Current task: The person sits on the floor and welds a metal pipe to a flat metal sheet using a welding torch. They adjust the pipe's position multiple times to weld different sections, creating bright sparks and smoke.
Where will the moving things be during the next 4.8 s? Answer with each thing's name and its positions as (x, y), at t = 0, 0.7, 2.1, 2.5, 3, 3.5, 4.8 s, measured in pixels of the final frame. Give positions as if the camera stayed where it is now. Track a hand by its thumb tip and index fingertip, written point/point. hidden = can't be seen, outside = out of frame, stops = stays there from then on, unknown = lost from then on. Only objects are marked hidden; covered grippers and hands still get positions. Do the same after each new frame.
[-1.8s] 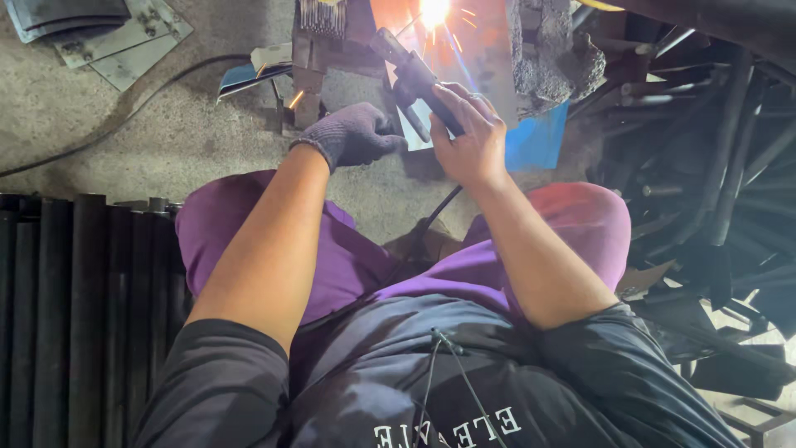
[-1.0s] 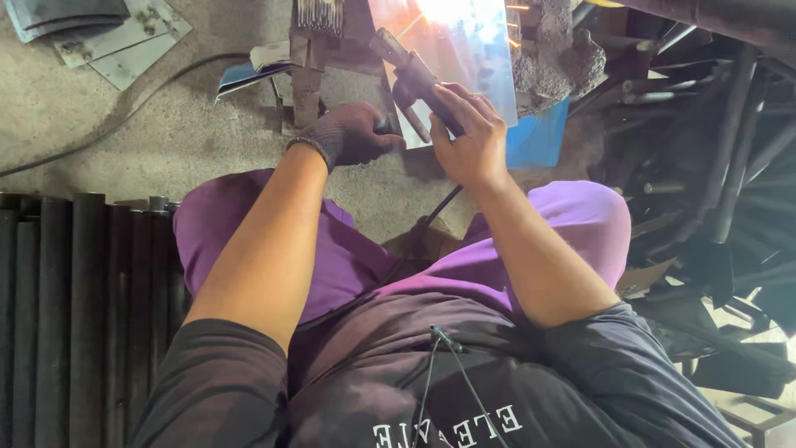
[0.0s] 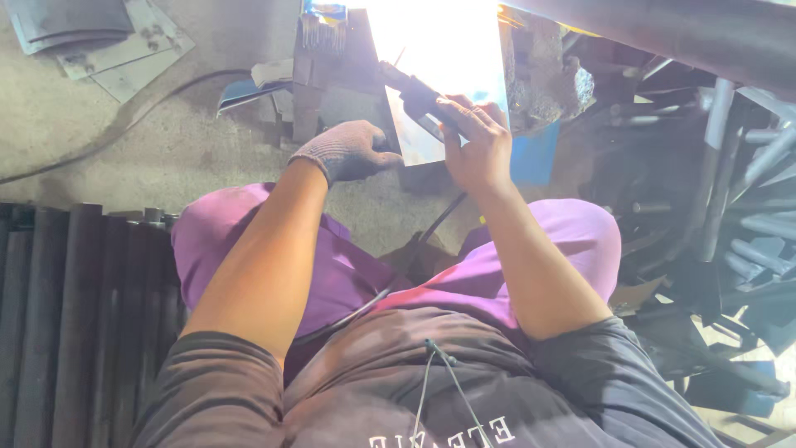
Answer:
welding electrode holder with cable: (423, 100) (425, 102) (625, 83) (512, 77) (485, 71) (482, 68) (492, 67)
metal pipe with attached flat sheet: (429, 75) (428, 72) outside outside outside outside outside
left hand: (398, 164)/(379, 160) (387, 156)/(359, 158) outside outside outside outside outside
right hand: (446, 127)/(441, 101) (449, 133)/(449, 107) (571, 114)/(648, 75) (457, 137)/(539, 78) (440, 127)/(510, 65) (436, 114)/(509, 60) (440, 112)/(521, 60)

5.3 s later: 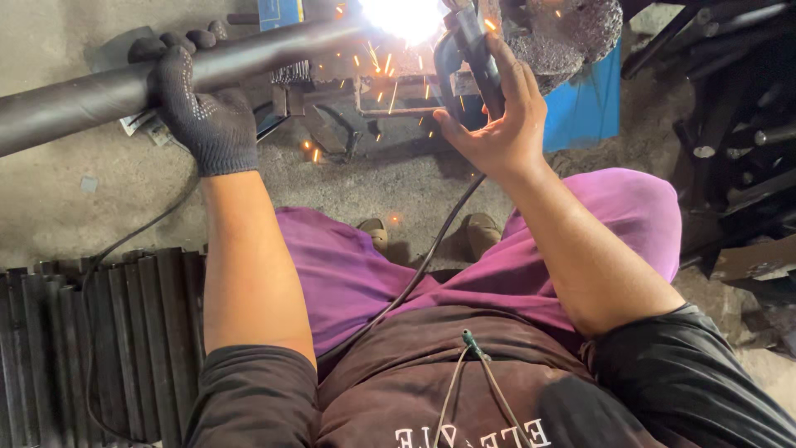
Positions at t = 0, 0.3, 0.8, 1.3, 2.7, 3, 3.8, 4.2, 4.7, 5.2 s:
welding electrode holder with cable: (471, 53) (472, 50) (470, 52) (492, 42) (465, 39) (439, 5) outside outside stops
metal pipe with attached flat sheet: (236, 65) (237, 64) (239, 66) (235, 54) (445, 90) (455, 75) (469, 80) (474, 78) (475, 78) (456, 86)
left hand: (183, 56)/(157, 43) (183, 58)/(159, 43) (185, 61)/(159, 49) (177, 53)/(145, 33) (504, 141)/(502, 144) (517, 133)/(519, 135) (534, 122)/(544, 113) (539, 120)/(547, 112) (537, 117)/(539, 119) (521, 122)/(518, 110)
right hand: (439, 114)/(497, 37) (439, 113)/(497, 29) (439, 112)/(494, 31) (445, 102)/(512, 20) (478, 107)/(476, 24) (440, 81)/outside (442, 68)/outside (442, 68)/outside (443, 69)/outside (439, 71)/outside

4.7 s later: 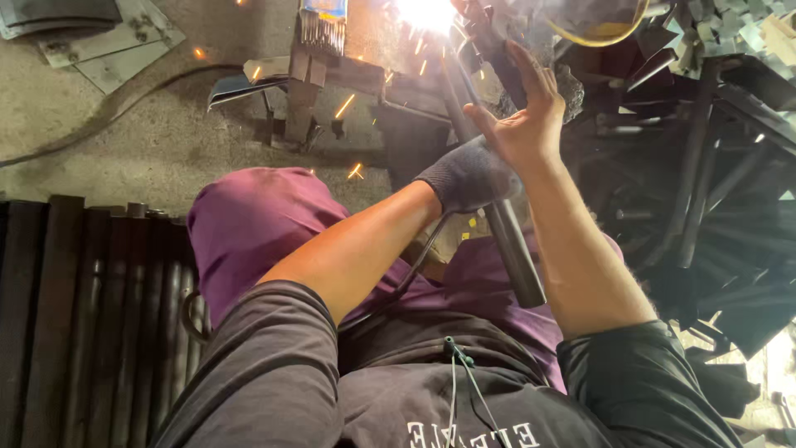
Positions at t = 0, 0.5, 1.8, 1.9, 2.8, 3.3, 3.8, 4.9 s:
welding electrode holder with cable: (495, 52) (496, 54) (497, 64) (496, 65) (513, 109) (481, 100) (470, 96) (470, 95)
metal pipe with attached flat sheet: (473, 128) (464, 128) (468, 131) (468, 132) (357, 54) (372, 34) (363, 16) outside
left hand: (509, 182)/(509, 184) (506, 182)/(506, 172) (506, 188)/(509, 188) (507, 187)/(509, 185) (412, 74)/(389, 50) (422, 76)/(405, 32) (427, 31)/(407, 14) (392, 3)/outside
right hand: (467, 110)/(512, 43) (465, 109)/(513, 45) (467, 118)/(515, 55) (468, 118)/(517, 55) (478, 143)/(526, 105) (448, 139)/(496, 101) (441, 136)/(487, 99) (443, 136)/(488, 97)

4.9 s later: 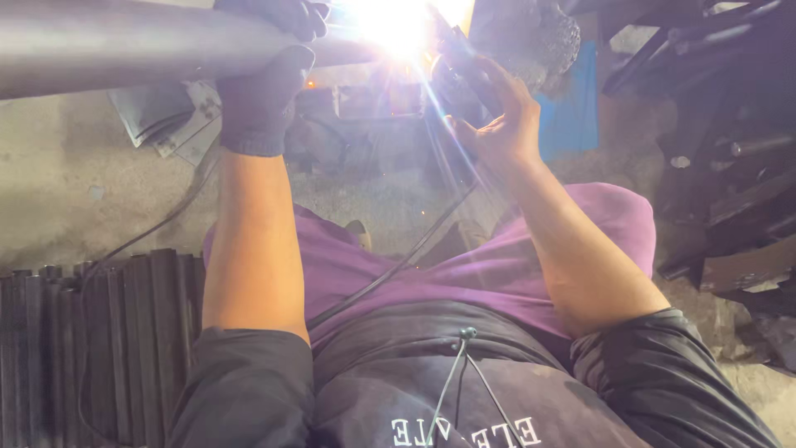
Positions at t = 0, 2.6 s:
metal pipe with attached flat sheet: (243, 40) (299, 14)
left hand: (309, 43)/(292, 24) outside
right hand: (451, 118)/(479, 57) (435, 122)/(471, 80)

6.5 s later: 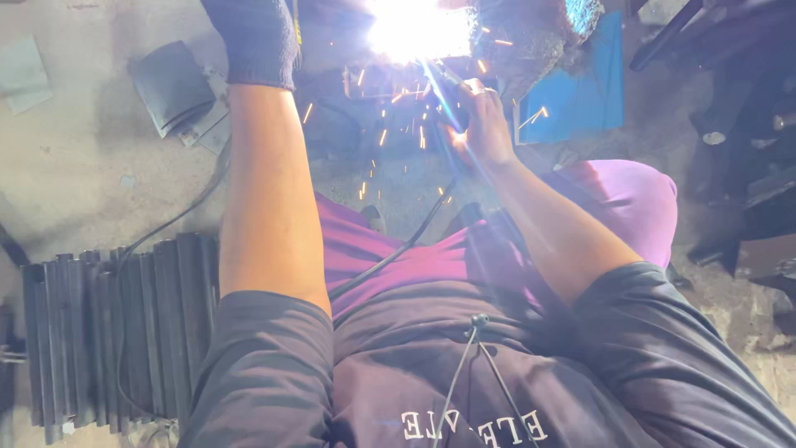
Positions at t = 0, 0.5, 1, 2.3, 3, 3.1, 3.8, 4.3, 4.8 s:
welding electrode holder with cable: (453, 90) (544, 41) (530, 46) outside (516, 40) stops
metal pipe with attached flat sheet: hidden hidden hidden (347, 117) (458, 152) (460, 150) stops
right hand: (448, 119)/(462, 83) (504, 72)/(554, 40) (503, 80)/(543, 49) (727, 62)/outside (512, 97)/(535, 24) (509, 95)/(533, 22) (512, 89)/(532, 24) stops

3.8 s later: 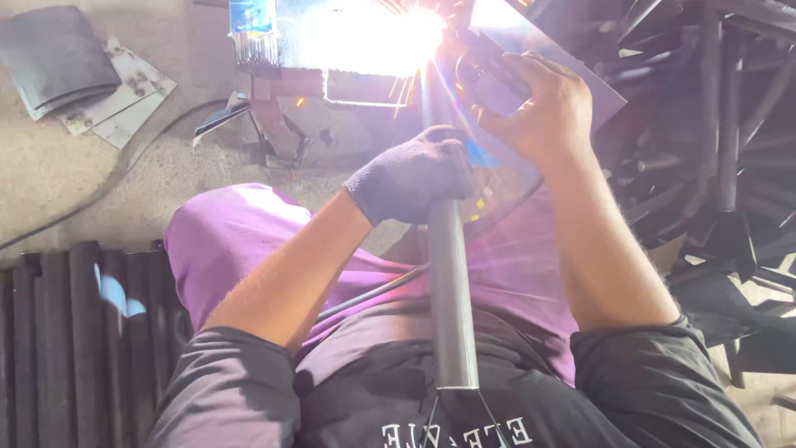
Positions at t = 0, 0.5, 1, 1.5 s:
left hand: (450, 211)/(459, 199) (452, 208)/(463, 192) (454, 204)/(467, 187) (457, 201)/(468, 185)

